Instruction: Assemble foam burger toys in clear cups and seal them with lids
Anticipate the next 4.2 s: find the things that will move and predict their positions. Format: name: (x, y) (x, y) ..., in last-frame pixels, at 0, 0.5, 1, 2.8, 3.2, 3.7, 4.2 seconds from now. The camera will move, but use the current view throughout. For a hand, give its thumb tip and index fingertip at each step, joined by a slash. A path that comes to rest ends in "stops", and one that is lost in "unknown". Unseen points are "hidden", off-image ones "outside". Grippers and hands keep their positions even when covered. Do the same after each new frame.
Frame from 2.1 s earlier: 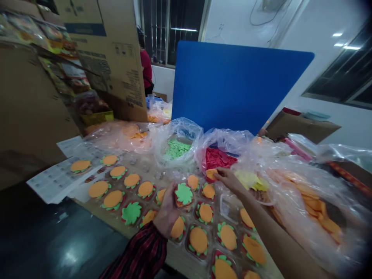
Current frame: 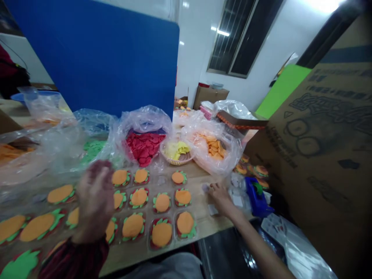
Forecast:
clear plastic cup: (207, 189) (195, 194) (181, 186) (160, 186) (142, 185) (128, 185) (127, 188)
orange foam bottom bun: hidden hidden hidden (160, 186) (142, 187) (127, 188) (123, 190)
yellow foam cheese slice: hidden hidden hidden (167, 171) (145, 183) (128, 181) hidden
left hand: (124, 167)/(122, 161) (195, 183)/(193, 179) (182, 178)/(179, 174) (156, 173)/(162, 174) (134, 174)/(144, 174) (121, 177)/(126, 175) (115, 173)/(128, 175)
right hand: (217, 199)/(209, 195) (199, 172)/(195, 167) (216, 143)/(214, 145) (168, 165)/(170, 167) (147, 176)/(146, 178) (149, 137)/(148, 137) (129, 178)/(130, 176)

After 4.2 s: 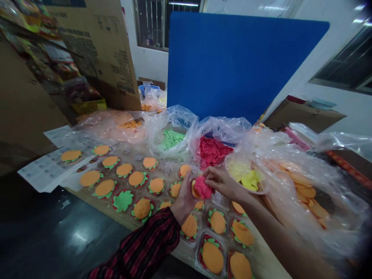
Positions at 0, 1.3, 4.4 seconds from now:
clear plastic cup: (200, 190) (197, 194) (137, 170)
red foam tomato slice: (203, 187) (201, 188) (137, 168)
left hand: (193, 171)/(203, 179) (195, 179)/(200, 182) (132, 159)/(138, 159)
right hand: (205, 182)/(205, 181) (202, 187)/(202, 189) (142, 147)/(146, 148)

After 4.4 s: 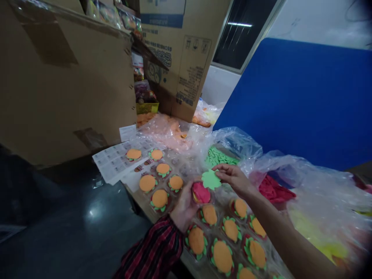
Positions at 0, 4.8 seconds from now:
clear plastic cup: (201, 195) (229, 233)
green foam lettuce leaf: (211, 180) (229, 231)
left hand: (196, 180)/(201, 182) (224, 215)/(232, 216)
right hand: (215, 174)/(213, 173) (275, 217)/(273, 206)

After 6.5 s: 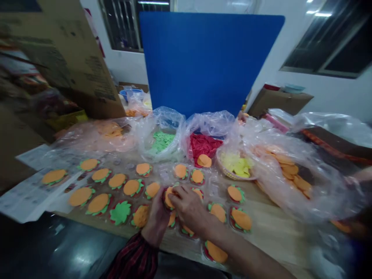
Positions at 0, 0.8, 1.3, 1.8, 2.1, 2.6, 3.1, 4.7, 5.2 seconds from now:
clear plastic cup: (170, 199) (147, 178) (135, 167) stops
orange foam top bun: (170, 198) (147, 176) (135, 165) stops
clear plastic cup: hidden hidden hidden (340, 272) (348, 269) (287, 244) (228, 209) hidden (241, 204)

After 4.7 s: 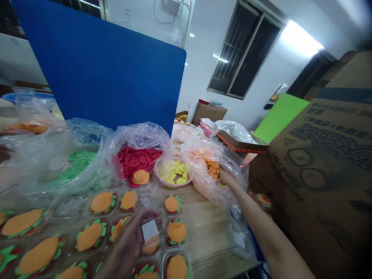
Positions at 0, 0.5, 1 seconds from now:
orange foam bottom bun: hidden (211, 164) (156, 220)
yellow foam cheese slice: hidden (221, 176) (172, 223)
right hand: (213, 175)/(215, 176) (212, 166)/(214, 165) (166, 212)/(161, 214)

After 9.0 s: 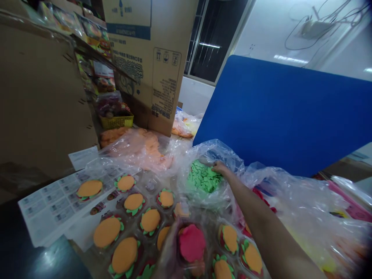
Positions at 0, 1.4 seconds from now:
left hand: (186, 216)/(192, 225) (178, 217)/(185, 221)

